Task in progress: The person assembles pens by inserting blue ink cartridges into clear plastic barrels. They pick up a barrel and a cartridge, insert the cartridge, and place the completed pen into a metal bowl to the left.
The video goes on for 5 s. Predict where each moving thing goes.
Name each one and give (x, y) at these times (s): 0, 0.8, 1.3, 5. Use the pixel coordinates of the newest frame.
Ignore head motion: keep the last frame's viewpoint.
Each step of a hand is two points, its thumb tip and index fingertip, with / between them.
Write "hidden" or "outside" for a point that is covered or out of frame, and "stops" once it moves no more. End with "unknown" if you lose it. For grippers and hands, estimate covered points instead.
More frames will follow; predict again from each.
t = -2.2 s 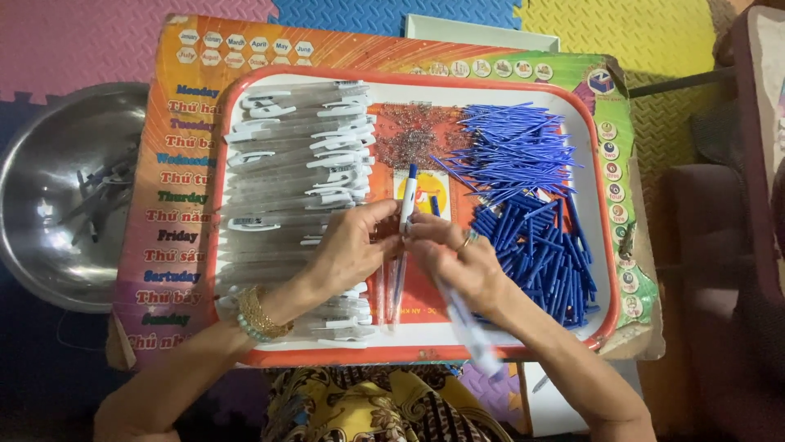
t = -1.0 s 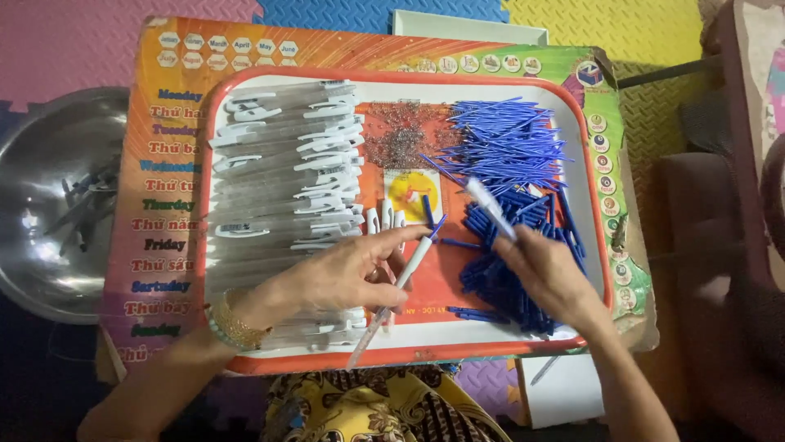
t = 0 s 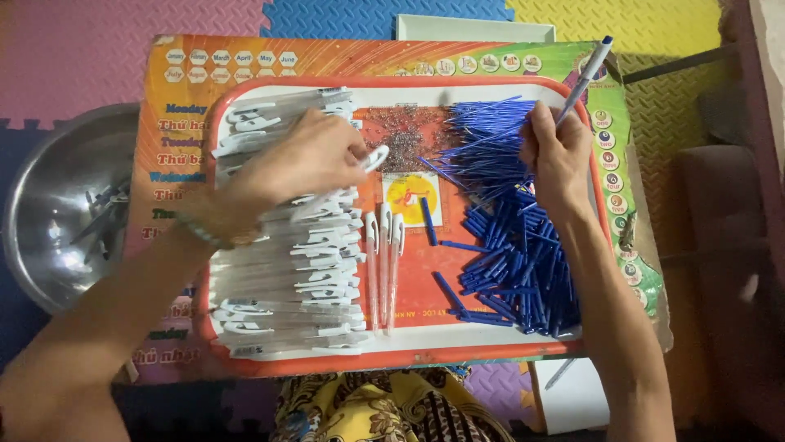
clear pen with white clip and blue button: (581, 86) (561, 92) (583, 89) hidden
clear pen barrel with white clip: (337, 184) (383, 266) (385, 271) (385, 271)
left hand: (360, 174)/(361, 164) (377, 255)/(390, 234) (418, 198)/(428, 177) (190, 232)/(165, 239)
right hand: (540, 103)/(530, 122) (524, 115)/(514, 133) (542, 111)/(528, 137) (610, 145)/(605, 155)

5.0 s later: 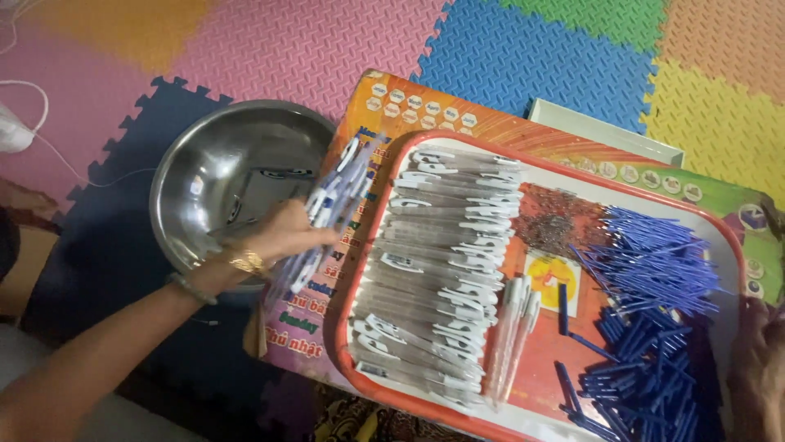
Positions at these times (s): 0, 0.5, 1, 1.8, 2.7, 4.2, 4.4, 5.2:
clear pen with white clip and blue button: hidden outside outside outside (694, 322) (591, 425) (728, 333) (724, 340)
clear pen barrel with white clip: hidden hidden hidden (281, 164) (522, 299) (525, 322) (532, 337) (513, 369)
bunch of blue and white pens: (324, 215) (354, 228) (378, 224) stops
thin blue ink cartridge: hidden hidden hidden hidden (513, 314) (515, 338) (519, 349) (509, 374)
dark blue pen plunger: hidden hidden hidden (286, 135) (561, 243) (562, 266) (590, 293) (699, 345)
left hand: (344, 240)/(318, 237) (324, 221)/(311, 235) (311, 218)/(298, 218) (284, 202)/(285, 167) (532, 305)/(547, 283) (537, 328)/(546, 305) (546, 346)/(565, 317) (538, 378)/(573, 310)
right hand: (758, 299)/(742, 304) (758, 301)/(745, 305) (762, 316)/(750, 314) outside (599, 307)/(614, 296) (577, 326)/(574, 310) (641, 309)/(617, 273) (695, 341)/(686, 374)

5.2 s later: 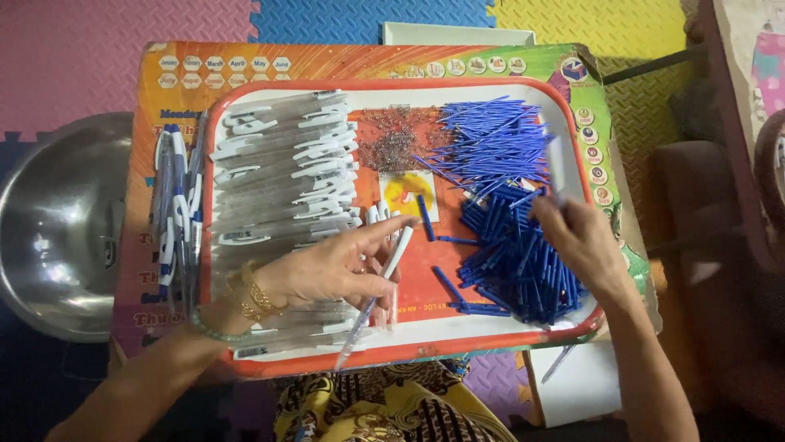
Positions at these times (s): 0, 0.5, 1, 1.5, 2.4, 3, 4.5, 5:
clear pen with white clip and blue button: (556, 190) (472, 149) (499, 148) (506, 142) (446, 180) (450, 161) hidden hidden
clear pen barrel with white clip: (375, 295) (374, 204) (319, 175) (367, 177) (368, 140) (406, 259) (396, 280) (396, 280)
thin blue ink cartridge: (373, 301) (393, 239) (411, 184) (435, 181) (455, 165) hidden hidden hidden
left hand: (395, 293)/(419, 217) (383, 204)/(389, 211) (324, 181)/(332, 190) (378, 190)/(391, 165) (381, 143)/(381, 134) (416, 247)/(411, 200) (357, 219)/(354, 218) (183, 180)/(170, 178)
right hand: (534, 200)/(540, 233) (437, 178)/(412, 190) (458, 185)/(449, 189) (470, 176)/(463, 175) (462, 186)/(459, 174) (448, 178)/(454, 164) unknown

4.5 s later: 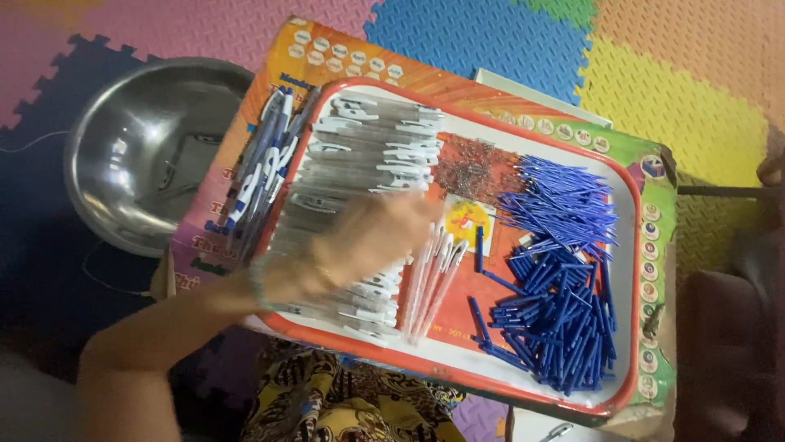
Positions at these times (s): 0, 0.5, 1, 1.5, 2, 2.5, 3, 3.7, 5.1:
clear pen with white clip and blue button: hidden hidden hidden hidden (654, 320) (588, 268) (582, 272) (582, 271) (678, 258)
clear pen barrel with white clip: hidden (266, 152) (271, 141) (274, 129) (343, 132) (457, 244) (461, 247) (461, 256) (434, 319)
thin blue ink cartridge: hidden hidden hidden hidden (341, 152) (444, 259) (451, 261) (453, 267) (421, 326)
dark blue pen plunger: hidden hidden hidden hidden (352, 57) (494, 185) (495, 194) (492, 202) (611, 285)
left hand: (423, 229)/(420, 228) (280, 141)/(268, 136) (283, 139)/(269, 124) (291, 135)/(280, 121) (350, 155)/(359, 150) (459, 248)/(482, 233) (462, 256)/(486, 236) (469, 262)/(490, 225) (442, 327)/(488, 271)

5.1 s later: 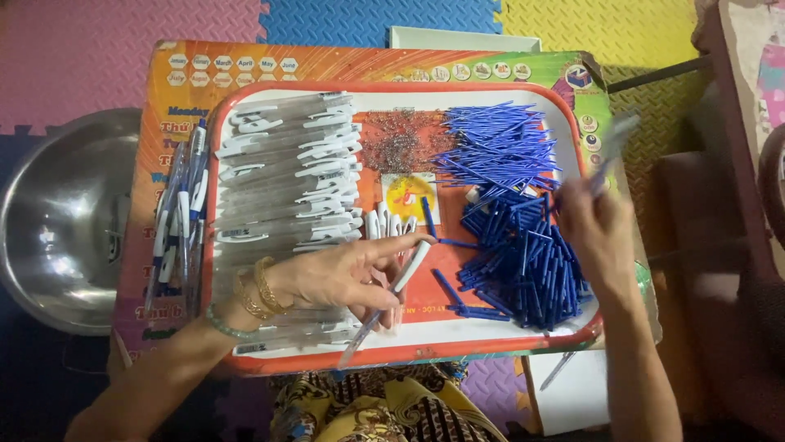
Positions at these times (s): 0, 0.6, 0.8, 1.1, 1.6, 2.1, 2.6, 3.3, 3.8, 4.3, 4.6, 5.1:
clear pen with white clip and blue button: (607, 160) (472, 169) (481, 161) (522, 146) (527, 138) (528, 143) (528, 144) (555, 136) (554, 120) (548, 133) (547, 137) (615, 176)
clear pen barrel with white clip: (384, 303) (397, 196) (380, 177) (334, 149) (400, 233) (405, 274) (413, 272) stops
clear pen barrel with white clip: hidden hidden hidden hidden hidden hidden hidden hidden hidden hidden (180, 233) (213, 226)
thin blue ink cartridge: (377, 313) (413, 217) (424, 190) (439, 172) (462, 169) (462, 174) (459, 175) (484, 166) hidden hidden hidden hidden
left hand: (396, 307)/(429, 235) (421, 195)/(418, 211) (389, 176)/(392, 194) (351, 132)/(324, 154) (407, 230)/(436, 177) (422, 286)/(427, 246) (439, 304)/(425, 237) (447, 199)/(465, 170) (398, 154)/(388, 152) (167, 192)/(152, 189) (187, 239)/(168, 233) (226, 231)/(237, 213)
right hand: (567, 187)/(554, 210) (453, 181)/(427, 193) (456, 183)/(444, 190) (487, 178)/(481, 183) (491, 169)/(486, 169) (494, 173)/(487, 174) (493, 174)/(487, 175) (516, 164)/(511, 161) (534, 144)/(537, 141) (535, 150)/(532, 137) (530, 154)/(523, 147) (593, 162)/(531, 184)

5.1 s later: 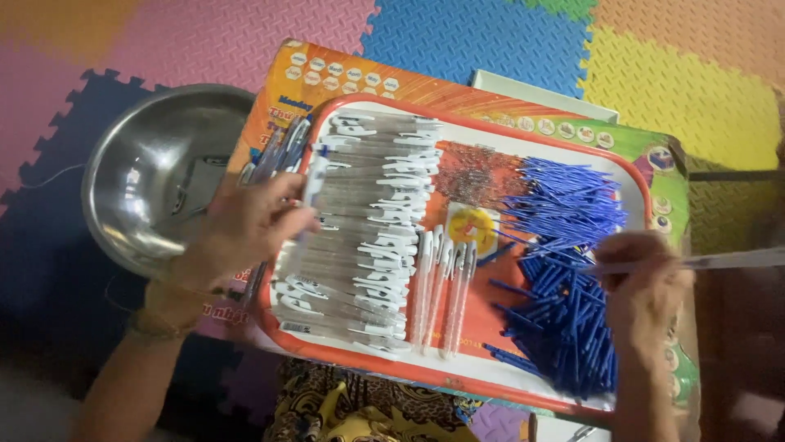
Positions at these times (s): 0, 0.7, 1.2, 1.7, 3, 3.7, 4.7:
clear pen with white clip and blue button: (693, 263) (552, 265) (543, 282) (622, 266) (572, 232) (634, 182) (660, 177)
clear pen barrel with white clip: (303, 209) (439, 252) (440, 255) (446, 271) (461, 323) (420, 175) (453, 295)
thin blue ink cartridge: hidden (430, 270) (432, 271) (434, 285) (484, 295) (550, 196) hidden
dark blue pen plunger: (323, 151) (464, 199) (467, 203) (489, 226) hidden hidden hidden
left hand: (313, 216)/(324, 202) (446, 266)/(460, 238) (448, 265)/(463, 234) (452, 280)/(474, 252) (478, 325)/(506, 267) (432, 175)/(435, 177) (478, 285)/(474, 258)
right hand: (674, 243)/(599, 248) (466, 249)/(479, 243) (458, 252)/(470, 252) (526, 239)/(507, 242) (538, 249)/(523, 272) (592, 190)/(577, 188) (615, 187)/(599, 198)

